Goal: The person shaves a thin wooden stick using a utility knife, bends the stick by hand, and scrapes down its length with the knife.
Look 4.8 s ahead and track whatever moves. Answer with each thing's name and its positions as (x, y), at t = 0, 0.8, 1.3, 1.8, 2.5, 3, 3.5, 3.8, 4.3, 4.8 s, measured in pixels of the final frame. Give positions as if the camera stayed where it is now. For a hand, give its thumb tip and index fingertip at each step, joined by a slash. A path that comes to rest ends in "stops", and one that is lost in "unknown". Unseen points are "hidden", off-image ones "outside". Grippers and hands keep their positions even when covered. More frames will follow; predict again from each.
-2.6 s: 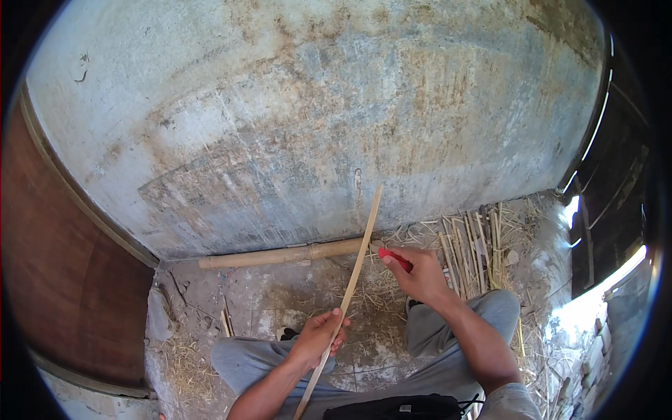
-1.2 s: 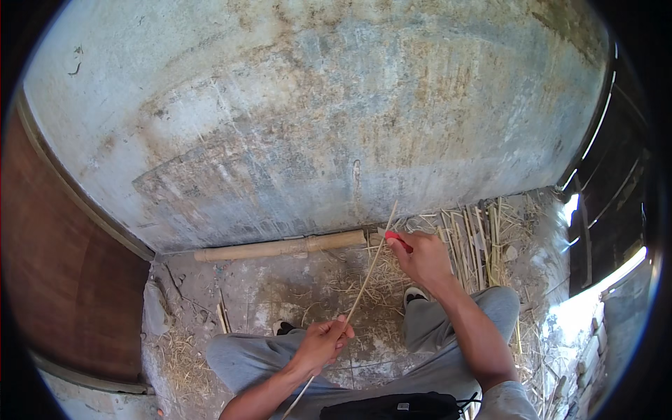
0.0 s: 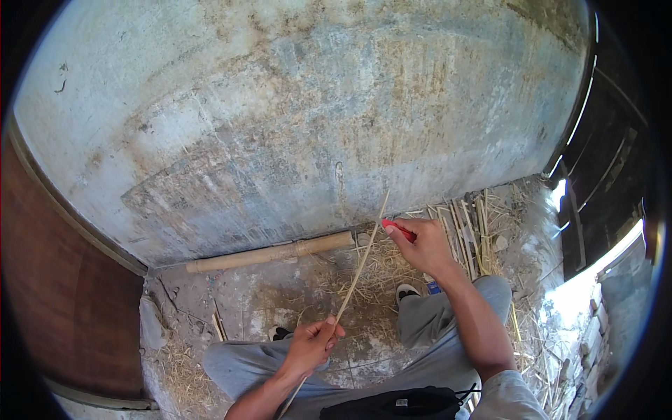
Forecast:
thin wooden stick: (343, 308) (336, 316) (339, 313) (327, 308) (337, 306) (341, 305) (336, 303) (328, 293) stops
red utility knife: (400, 230) (396, 219) (437, 196) (367, 261) (363, 260) (366, 257) (370, 252) (358, 270) (347, 288) (348, 289)
left hand: (331, 319)/(341, 336) (329, 319)/(337, 338) (329, 320)/(334, 340) (324, 300)/(335, 317) (340, 315)/(343, 315) (341, 326)/(342, 327) (342, 342)/(340, 333) (328, 316)/(334, 315) (320, 308)/(335, 312) (320, 307)/(336, 311)
right hand: (390, 231)/(393, 224) (392, 220)/(396, 216) (427, 196)/(433, 199) (354, 262)/(360, 258) (349, 269)/(351, 275) (351, 266)/(355, 275) (357, 257)/(358, 268) (352, 270)/(351, 274) (341, 296)/(346, 286) (343, 296)/(349, 287)

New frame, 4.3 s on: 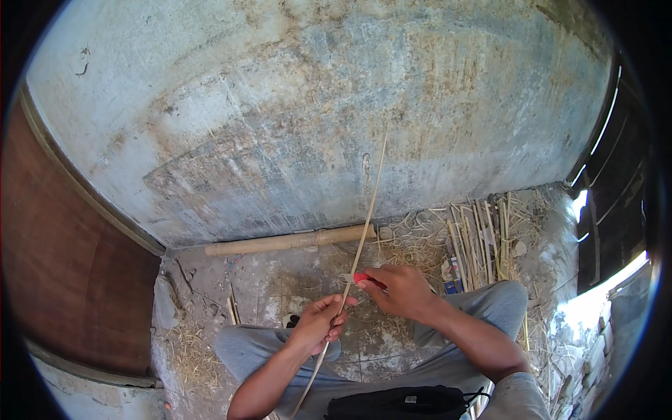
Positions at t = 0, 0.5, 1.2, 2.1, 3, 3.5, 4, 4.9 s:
thin wooden stick: (350, 281) (351, 282) (351, 284) hidden (353, 290) (355, 289) (357, 285) (369, 292)
red utility knife: (370, 280) (371, 281) (373, 273) (381, 264) (382, 258) (385, 252) (387, 249) (422, 213)
right hand: (363, 287)/(368, 278) (364, 288)/(371, 279) (368, 280)/(375, 271) (374, 269)/(381, 262) (375, 261)/(383, 256) (379, 254)/(386, 250) (380, 252)/(389, 249) (415, 212)/(419, 216)

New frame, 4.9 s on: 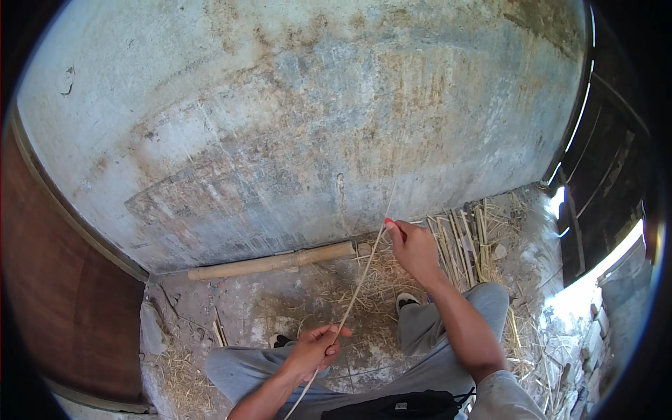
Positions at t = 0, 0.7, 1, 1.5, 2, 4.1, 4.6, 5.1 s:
thin wooden stick: (350, 307) (345, 293) (346, 294) (346, 294) (348, 295) (352, 318) (347, 323) (345, 324)
red utility knife: (395, 228) (387, 248) stops
right hand: (388, 228)/(393, 231) (378, 252)/(384, 250) (378, 252)/(382, 251) (376, 254)/(381, 254) (370, 252)/(371, 264) (372, 259)/(371, 267) stops

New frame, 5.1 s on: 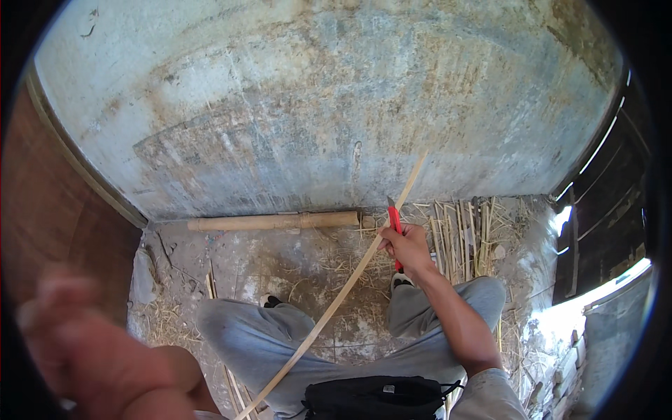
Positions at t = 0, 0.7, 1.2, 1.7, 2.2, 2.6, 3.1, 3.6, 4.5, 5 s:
thin wooden stick: (344, 292) (338, 277) (337, 274) (343, 276) (344, 269) (339, 276) (343, 275) (342, 274) (340, 271) (345, 274)
red utility knife: (396, 222) (379, 240) (377, 248) (375, 249) (368, 256) (360, 267) (364, 266) (364, 267) (365, 258) (381, 247)
left hand: outside/(108, 368) (346, 283)/(350, 290) (334, 273)/(345, 292) (340, 281)/(350, 293) (343, 281)/(353, 285) (339, 283)/(346, 286) (340, 284)/(348, 287) (341, 283)/(348, 286) (338, 282)/(344, 288) (342, 288)/(346, 290)
right hand: (382, 230)/(379, 237) (367, 242)/(372, 240) (369, 251)/(371, 246) (369, 253)/(372, 250) (365, 262)/(368, 255) (359, 272)/(364, 265) (363, 273)/(369, 267) (362, 272)/(368, 268) (364, 263)/(372, 256) (377, 250)/(382, 248)

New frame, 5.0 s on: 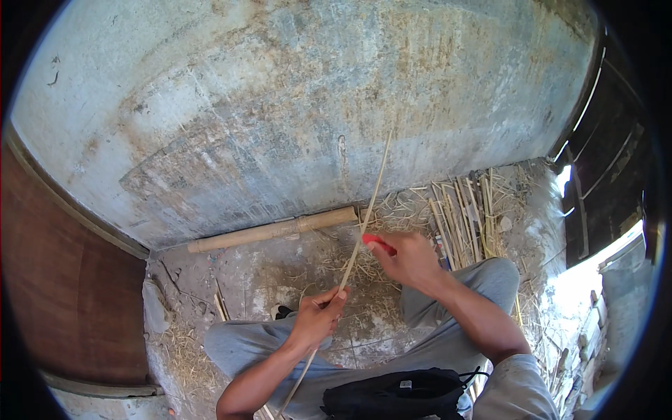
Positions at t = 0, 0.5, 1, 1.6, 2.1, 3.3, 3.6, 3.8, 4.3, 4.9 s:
thin wooden stick: (345, 277) (341, 276) (350, 278) (338, 282) (328, 304) (356, 275) (367, 267) (357, 267) (337, 271) (332, 272)
red utility knife: (378, 244) (364, 260) (390, 228) (385, 221) (383, 224) (392, 230) (407, 215) (386, 227) (353, 279) (350, 280)
left hand: (344, 292)/(350, 293) (340, 289)/(346, 290) (345, 297)/(351, 298) (331, 314)/(334, 312) (311, 355)/(316, 350) (348, 267)/(358, 275) (342, 299)/(348, 305) (334, 292)/(345, 302) (325, 286)/(338, 301) (320, 291)/(331, 307)
right hand: (374, 248)/(380, 244) (362, 267)/(371, 261) (385, 231)/(391, 225) (382, 223)/(388, 219) (380, 229)/(386, 223) (372, 226)/(373, 239) (389, 208)/(385, 223) (379, 231)/(376, 240) (353, 286)/(357, 277) (348, 287)/(355, 277)

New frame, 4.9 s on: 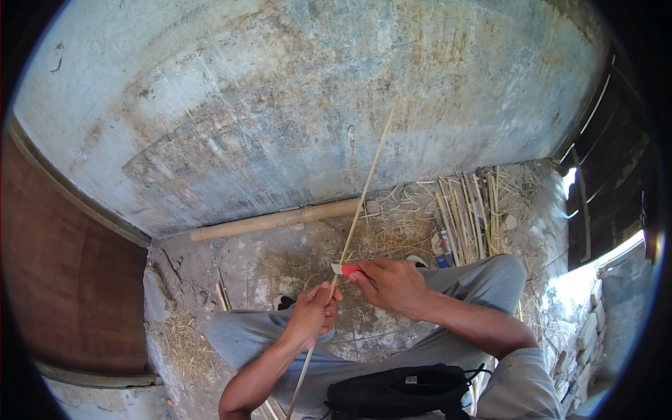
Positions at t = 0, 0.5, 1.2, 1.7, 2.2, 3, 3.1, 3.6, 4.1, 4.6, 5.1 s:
thin wooden stick: (340, 264) (355, 269) (340, 261) (339, 261) (339, 259) (338, 258) (337, 258) (338, 256) (338, 256) (362, 263) (347, 250)
red utility knife: (358, 272) (395, 223) (361, 270) (359, 271) (358, 270) (357, 268) (357, 268) (358, 266) (358, 265) (406, 207) (386, 241)
left hand: (327, 283)/(337, 299) (333, 296)/(343, 312) (325, 285)/(336, 301) (323, 285)/(335, 301) (322, 286)/(334, 302) (321, 287)/(333, 302) (321, 287)/(333, 302) (321, 286)/(334, 302) (320, 287)/(334, 303) (334, 301)/(344, 317) (324, 290)/(338, 306)
right hand: (356, 279)/(363, 269) (389, 229)/(394, 226) (359, 279)/(366, 266) (358, 278)/(365, 267) (358, 278)/(365, 266) (356, 277)/(364, 264) (356, 277)/(364, 264) (356, 275)/(365, 264) (356, 273)/(364, 259) (400, 212)/(406, 212) (381, 243)/(385, 235)

